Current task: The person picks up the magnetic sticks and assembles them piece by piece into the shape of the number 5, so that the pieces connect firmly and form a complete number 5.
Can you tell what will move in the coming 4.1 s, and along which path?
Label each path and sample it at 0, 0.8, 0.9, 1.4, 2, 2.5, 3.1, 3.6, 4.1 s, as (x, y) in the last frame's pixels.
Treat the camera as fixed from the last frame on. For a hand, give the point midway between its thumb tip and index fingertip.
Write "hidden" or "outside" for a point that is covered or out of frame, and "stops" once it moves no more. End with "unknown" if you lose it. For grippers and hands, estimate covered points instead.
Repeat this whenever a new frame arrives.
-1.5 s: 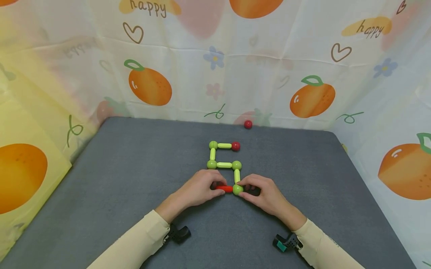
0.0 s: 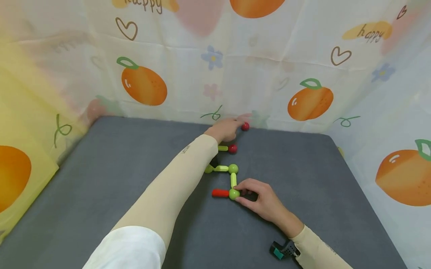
red magnetic ball: (245, 126) (244, 130) (242, 132) (233, 130) (219, 138) (211, 154) (206, 171) (202, 186) (203, 191)
left hand: (237, 125) (238, 131) (238, 132) (231, 132) (217, 139) (210, 155) (203, 173) (201, 188) (202, 194)

